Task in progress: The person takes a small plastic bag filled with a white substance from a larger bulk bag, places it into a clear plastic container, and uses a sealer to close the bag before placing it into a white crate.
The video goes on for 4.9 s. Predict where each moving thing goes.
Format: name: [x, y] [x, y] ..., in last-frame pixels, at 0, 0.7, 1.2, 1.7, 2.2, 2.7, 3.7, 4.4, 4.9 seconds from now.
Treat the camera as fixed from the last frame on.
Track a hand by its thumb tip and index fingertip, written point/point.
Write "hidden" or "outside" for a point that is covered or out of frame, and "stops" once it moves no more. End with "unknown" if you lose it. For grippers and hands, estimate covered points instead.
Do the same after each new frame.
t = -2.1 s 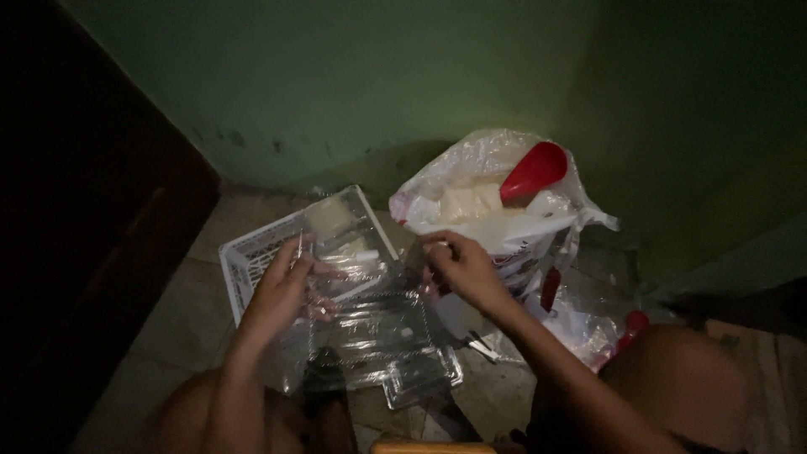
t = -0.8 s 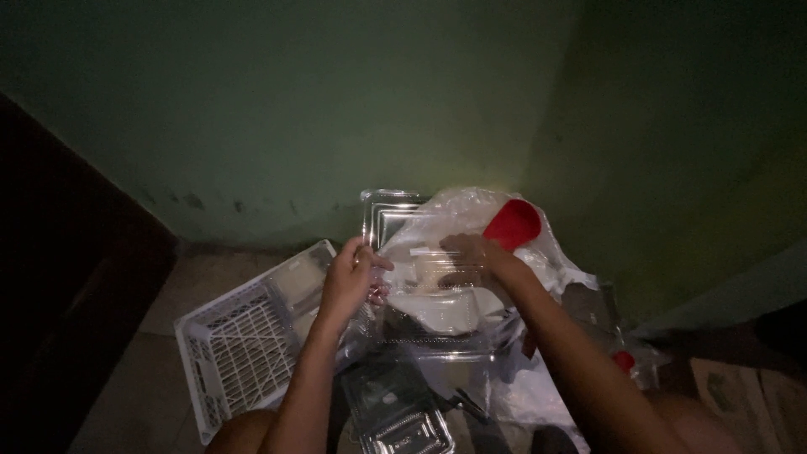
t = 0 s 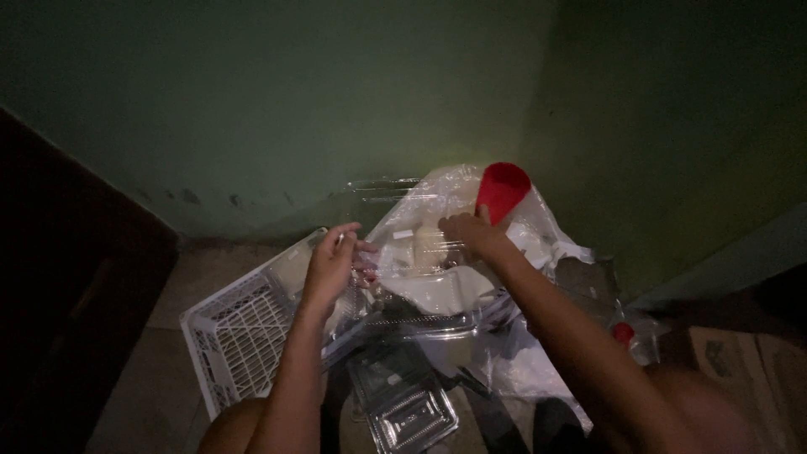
large clear plastic clamshell container: [411, 259] [405, 260] [404, 258] [403, 248] [397, 246] [390, 242] [420, 234] [448, 247] [454, 243]
small plastic bag of white grains: [435, 246] [436, 247] [435, 245] [456, 201] [470, 185] [491, 174] [549, 161] [498, 191] [473, 238]
left hand: [347, 234]/[356, 226] [344, 237]/[354, 230] [339, 235]/[348, 227] [332, 228]/[342, 219] [328, 225]/[337, 217] [320, 222]/[329, 214] [352, 210]/[357, 203] [403, 210]/[398, 205] [404, 202]/[414, 200]
right hand: [449, 255]/[449, 239] [441, 267]/[436, 236] [437, 268]/[434, 240] [446, 223]/[461, 200] [459, 205]/[473, 195] [473, 180]/[500, 168] [543, 147]/[545, 146] [483, 178]/[484, 174] [451, 253]/[453, 235]

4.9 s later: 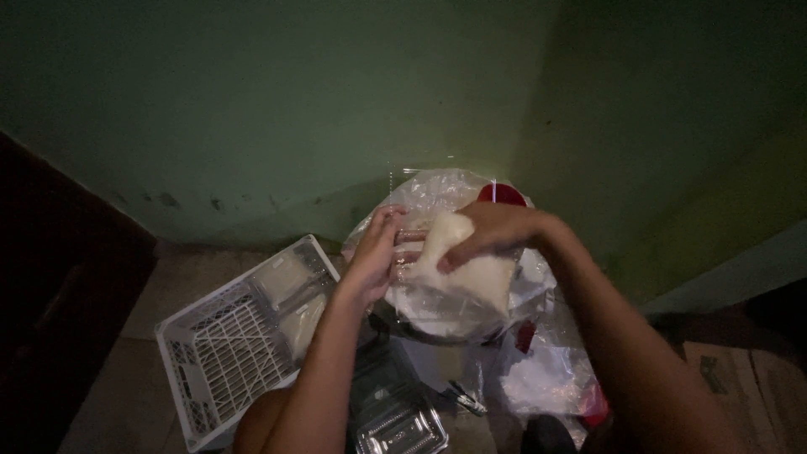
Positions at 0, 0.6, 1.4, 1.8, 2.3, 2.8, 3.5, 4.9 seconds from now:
large clear plastic clamshell container: [446, 259] [443, 258] [444, 257] [441, 267] [445, 270] [445, 268] [444, 268] [433, 272]
small plastic bag of white grains: [467, 259] [442, 268] [441, 266] [441, 267] [446, 267] [448, 267] [445, 265] [434, 271]
left hand: [393, 214]/[405, 212] [386, 221]/[401, 218] [407, 227]/[410, 218] [399, 275]/[413, 250] [428, 289]/[424, 279] [441, 303]/[444, 278] [456, 320]/[457, 308] [466, 397]/[452, 378]
right hand: [442, 271]/[445, 250] [422, 266]/[423, 239] [447, 279]/[432, 252] [476, 290]/[463, 258] [488, 287]/[474, 268] [481, 306]/[467, 277] [509, 364]/[514, 355] [474, 415]/[479, 393]

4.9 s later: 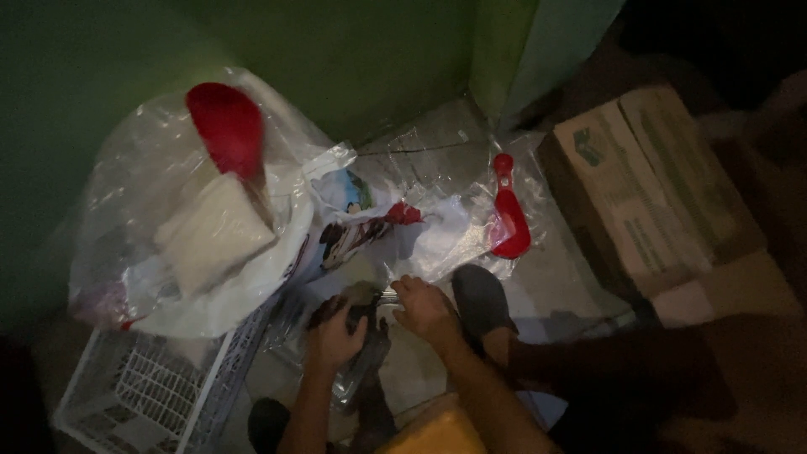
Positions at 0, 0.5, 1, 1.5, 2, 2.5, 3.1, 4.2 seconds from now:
teal and metal stapler: [386, 301] [385, 291] [384, 292] [391, 291] [390, 297] [388, 296] [373, 291] [249, 282]
left hand: [367, 312]/[353, 298] [373, 321]/[368, 298] [376, 324]/[370, 305] [367, 318]/[355, 301] [370, 313]/[361, 293] [375, 310]/[364, 298] [364, 321]/[354, 291] [78, 300]/[17, 249]
right hand: [395, 313]/[394, 289] [401, 305]/[399, 295] [409, 304]/[404, 288] [415, 288]/[415, 286] [415, 295]/[410, 282] [410, 293]/[403, 284] [395, 283]/[385, 262] [251, 305]/[255, 268]

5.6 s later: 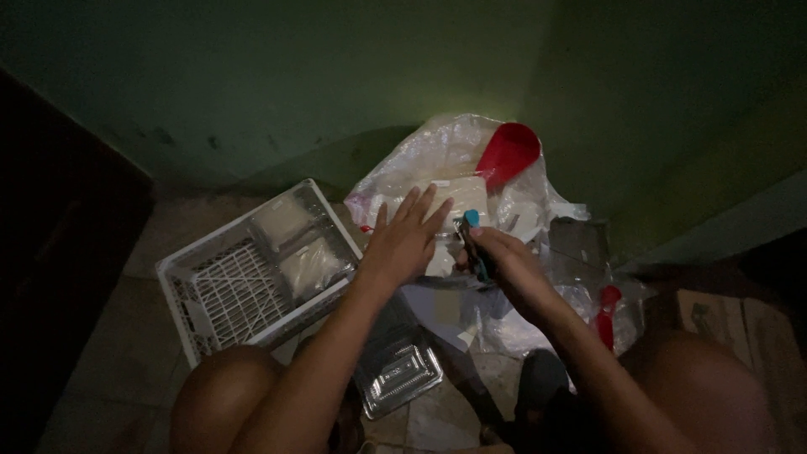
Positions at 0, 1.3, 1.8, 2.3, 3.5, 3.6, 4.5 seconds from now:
teal and metal stapler: [473, 243] [468, 264] [460, 258] [454, 256] [451, 265] [452, 262] [510, 204]
left hand: [432, 239]/[451, 205] [433, 237]/[435, 231] [438, 245]/[441, 236] [437, 248]/[439, 241] [435, 250]/[438, 245] [436, 249]/[438, 244] [426, 235]/[426, 225]
right hand: [471, 226]/[459, 242] [469, 243]/[457, 268] [452, 238]/[444, 259] [447, 231]/[437, 253] [449, 233]/[448, 247] [449, 232]/[446, 247] [496, 213]/[507, 204]

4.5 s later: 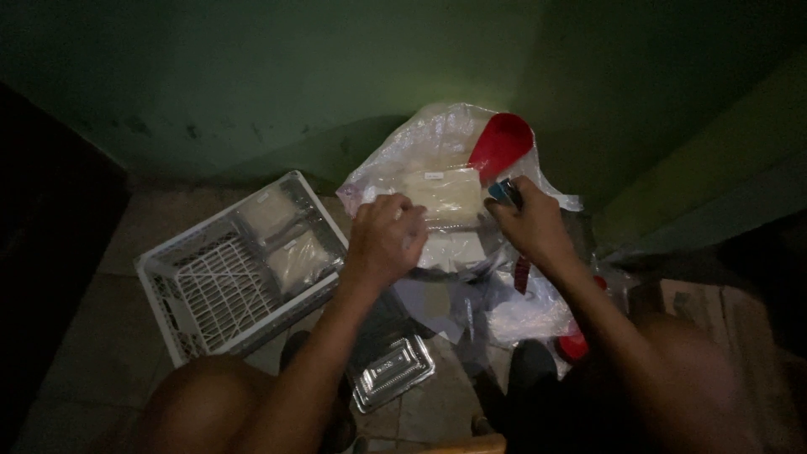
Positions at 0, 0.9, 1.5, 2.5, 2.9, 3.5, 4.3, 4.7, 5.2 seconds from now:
large clear plastic clamshell container: [441, 199] [439, 198] [436, 199] [441, 198] [441, 190] [435, 182] [421, 181] [406, 185] [357, 200]
small plastic bag of white grains: [445, 197] [443, 197] [438, 197] [442, 196] [443, 189] [437, 182] [423, 180] [407, 183] [360, 198]
teal and metal stapler: [506, 194] [438, 285] [387, 303] hidden hidden hidden hidden hidden hidden
left hand: [422, 226]/[421, 215] [408, 205]/[380, 195] [405, 210]/[384, 198] [414, 210]/[386, 196] [412, 202]/[382, 168] [409, 192]/[378, 161] [385, 171]/[360, 163] [371, 180]/[340, 171] [316, 202]/[286, 188]
right hand: [491, 204]/[502, 194] [443, 296]/[432, 280] [395, 309]/[380, 287] [470, 190]/[489, 188] [476, 180]/[506, 172] [462, 163]/[476, 148] [459, 146]/[460, 158] [441, 148]/[441, 158] [406, 154]/[407, 155]

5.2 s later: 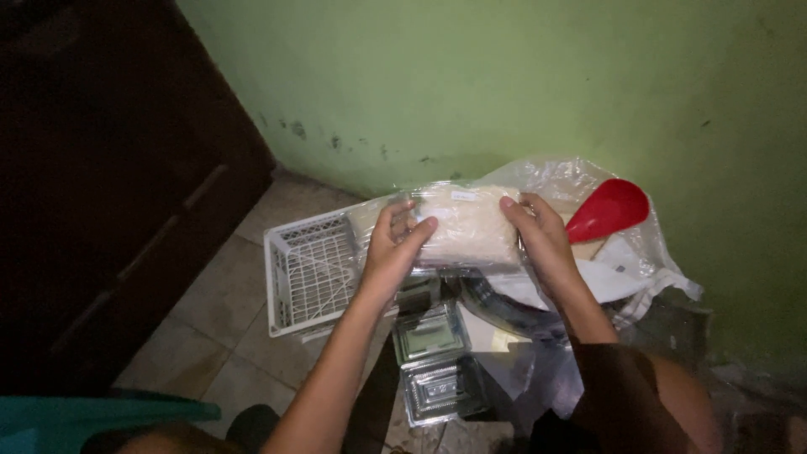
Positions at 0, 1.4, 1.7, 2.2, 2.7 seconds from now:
large clear plastic clamshell container: [462, 228] [351, 261] [343, 255] [333, 257] [310, 265]
small plastic bag of white grains: [464, 227] [353, 260] [344, 254] [334, 255] [310, 264]
left hand: [430, 221]/[406, 204] [310, 256]/[305, 251] [305, 249]/[299, 243] [301, 247]/[296, 249] [275, 260]/[278, 260]
right hand: [515, 199]/[515, 200] [374, 234]/[391, 235] [366, 227]/[384, 232] [351, 228]/[372, 236] [330, 243]/[340, 246]

